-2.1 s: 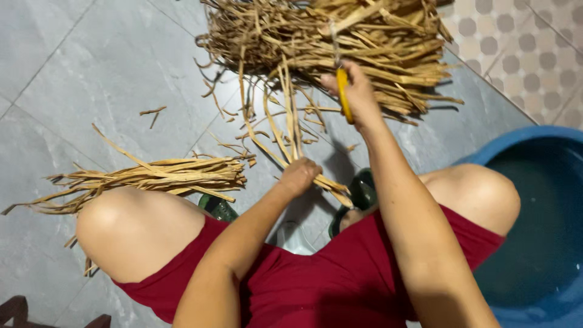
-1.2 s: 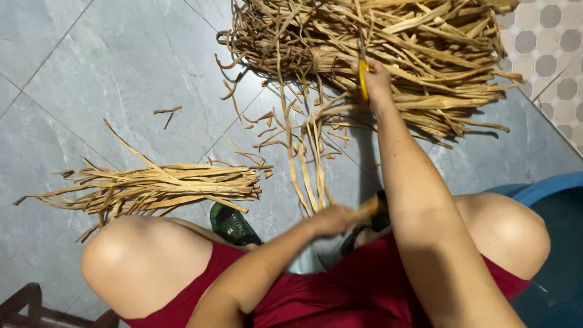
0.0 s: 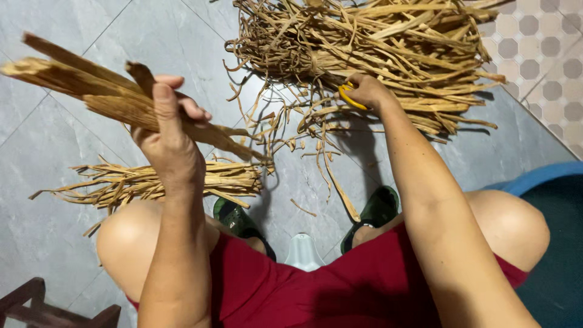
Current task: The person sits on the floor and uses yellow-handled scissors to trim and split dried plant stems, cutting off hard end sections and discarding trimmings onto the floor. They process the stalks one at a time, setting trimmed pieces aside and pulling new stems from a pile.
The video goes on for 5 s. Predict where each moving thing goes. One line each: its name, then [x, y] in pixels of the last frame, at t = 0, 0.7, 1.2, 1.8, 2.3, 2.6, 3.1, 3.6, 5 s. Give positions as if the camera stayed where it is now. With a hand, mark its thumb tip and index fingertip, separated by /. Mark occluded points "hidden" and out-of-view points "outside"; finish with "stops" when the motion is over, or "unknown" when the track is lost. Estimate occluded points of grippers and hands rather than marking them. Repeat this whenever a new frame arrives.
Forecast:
yellow-handled scissors: [343, 89] [339, 83] [336, 82] [327, 75] [325, 41] [366, 63] [389, 64] [435, 45] [371, 124]
small bunch of dried stems: [146, 111] [178, 74] [192, 69] [194, 77] [276, 105] [294, 120] [302, 123] [284, 113] [282, 125]
left hand: [159, 84]/[175, 82] [199, 57]/[213, 61] [212, 56]/[224, 58] [211, 64]/[225, 58] [291, 100]/[307, 102] [307, 116]/[320, 118] [311, 113]/[322, 109] [300, 114]/[308, 109] [301, 116]/[310, 118]
right hand: [331, 93]/[342, 82] [336, 89]/[339, 71] [333, 86]/[337, 72] [323, 80]/[336, 65] [305, 74]/[310, 39] [334, 86]/[346, 59] [357, 86]/[370, 60] [395, 66]/[412, 41] [346, 137]/[353, 112]

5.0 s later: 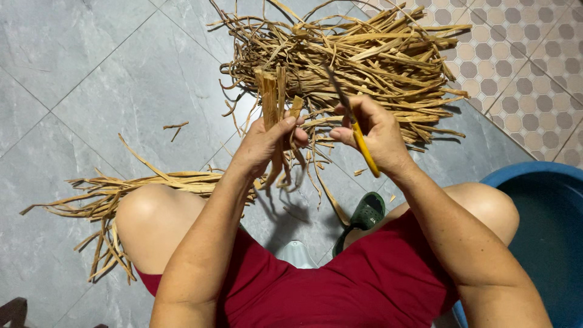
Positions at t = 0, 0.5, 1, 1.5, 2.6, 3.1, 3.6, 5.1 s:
yellow-handled scissors: [353, 122] [341, 111] [356, 91] [335, 121] [327, 123] [339, 119] [333, 107] [318, 127]
small bunch of dried stems: [276, 128] [308, 130] [299, 136] [292, 134] [292, 135] [293, 137] [309, 137] [293, 136]
left hand: [293, 119]/[301, 121] [328, 136]/[324, 114] [313, 128]/[319, 127] [294, 111]/[301, 107] [294, 110]/[297, 109] [303, 117]/[310, 119] [322, 137]/[321, 111] [287, 105]/[291, 104]
right hand: [332, 134]/[337, 113] [319, 119]/[327, 96] [338, 110]/[337, 86] [312, 140]/[327, 97] [305, 139]/[320, 116] [313, 127]/[327, 101] [313, 122]/[318, 90] [298, 152]/[317, 103]

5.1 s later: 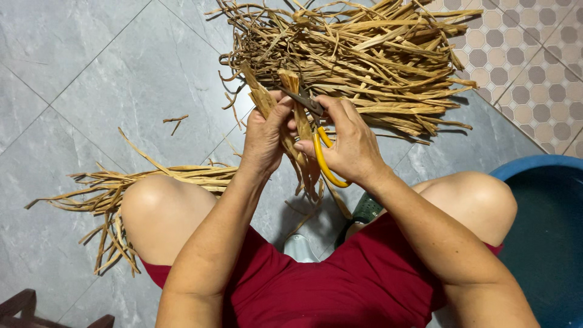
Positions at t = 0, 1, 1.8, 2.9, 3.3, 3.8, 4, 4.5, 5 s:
yellow-handled scissors: [319, 123] [328, 108] [358, 112] [342, 127] [341, 110] [341, 137] [342, 141] [349, 132] [349, 118]
small bunch of dried stems: [293, 132] [291, 134] [294, 132] [290, 139] [296, 135] [280, 143] [278, 144] [278, 145] [300, 142]
left hand: [286, 100]/[290, 98] [291, 103]/[296, 102] [316, 124]/[315, 122] [316, 127]/[319, 117] [319, 128]/[314, 91] [304, 138]/[313, 140] [302, 140]/[311, 145] [299, 139]/[307, 133] [308, 120]/[318, 113]
right hand: [298, 148]/[318, 98] [306, 123]/[316, 98] [334, 138]/[341, 96] [326, 143]/[328, 102] [319, 136]/[327, 84] [328, 170]/[330, 116] [330, 169]/[332, 122] [326, 157]/[330, 119] [324, 131]/[337, 96]

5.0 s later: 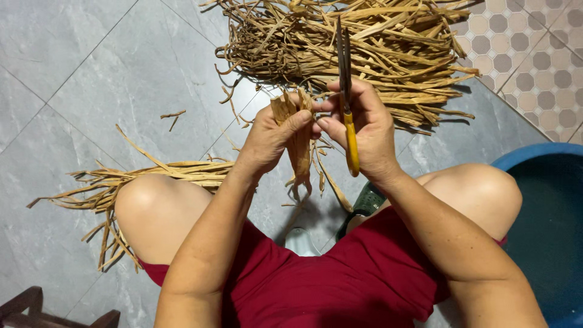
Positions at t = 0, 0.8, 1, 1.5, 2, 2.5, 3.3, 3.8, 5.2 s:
yellow-handled scissors: [347, 109] [312, 121] [312, 121] [321, 113] [307, 111] [389, 69] [330, 157] [367, 125] [333, 129]
small bunch of dried stems: [297, 135] [283, 130] [283, 130] [285, 130] [292, 127] [348, 87] [236, 123] [234, 137] [233, 115]
left hand: [305, 112]/[315, 105] [278, 93]/[281, 90] [278, 93]/[281, 91] [279, 90]/[281, 90] [285, 86]/[292, 80] [319, 115]/[337, 132] [150, 57]/[166, 38] [196, 76]/[219, 63] [246, 100]/[259, 86]
right hand: [321, 123]/[334, 86] [293, 146]/[312, 95] [292, 148]/[311, 95] [302, 126]/[310, 94] [291, 138]/[305, 91] [349, 64]/[377, 35] [319, 171]/[319, 161] [351, 130]/[363, 118] [316, 145]/[318, 126]

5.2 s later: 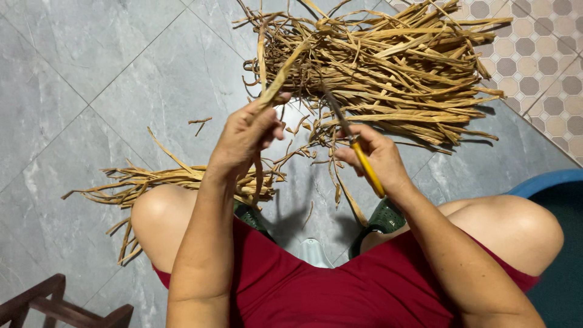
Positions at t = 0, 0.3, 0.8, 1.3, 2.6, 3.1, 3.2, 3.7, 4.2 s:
yellow-handled scissors: [353, 141] [356, 141] [338, 135] [351, 132] [365, 132] [366, 115] [348, 123] [314, 122] [437, 82]
small bunch of dried stems: [260, 123] [244, 115] [291, 117] [279, 110] [288, 149] [235, 136] [227, 131] [243, 148] [331, 139]
left hand: [273, 109]/[286, 97] [231, 95]/[257, 94] [247, 121]/[273, 124] [237, 128]/[263, 128] [270, 164]/[287, 163] [259, 127]/[242, 92] [260, 115]/[234, 82] [269, 99]/[260, 79] [329, 186]/[340, 170]
right hand: [336, 156]/[338, 138] [339, 152]/[340, 137] [344, 139]/[321, 137] [359, 132]/[335, 132] [353, 147]/[346, 135] [345, 134]/[352, 107] [324, 149]/[333, 110] [288, 137]/[297, 108] [438, 52]/[433, 63]

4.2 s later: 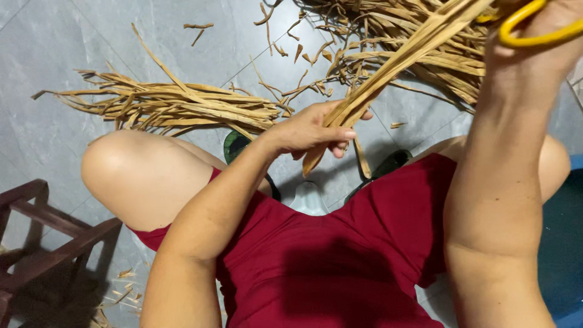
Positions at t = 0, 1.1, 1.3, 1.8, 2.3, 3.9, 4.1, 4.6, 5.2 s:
yellow-handled scissors: [528, 18] [502, 62] [572, 81] outside outside outside outside outside outside
small bunch of dried stems: [387, 73] [183, 100] [198, 92] [279, 55] stops
large bunch of dried stems: hidden hidden hidden [435, 59] [436, 77] outside outside [376, 54] [365, 60]
left hand: [354, 133]/[368, 116] [218, 104]/[211, 112] [214, 93]/[178, 108] [361, 73]/[358, 44] [379, 74]/[384, 69] outside [350, 8]/outside [331, 41]/[333, 34] [378, 75]/[390, 59]
right hand: outside [529, 34]/[498, 43] outside/[569, 67] outside outside outside outside outside outside

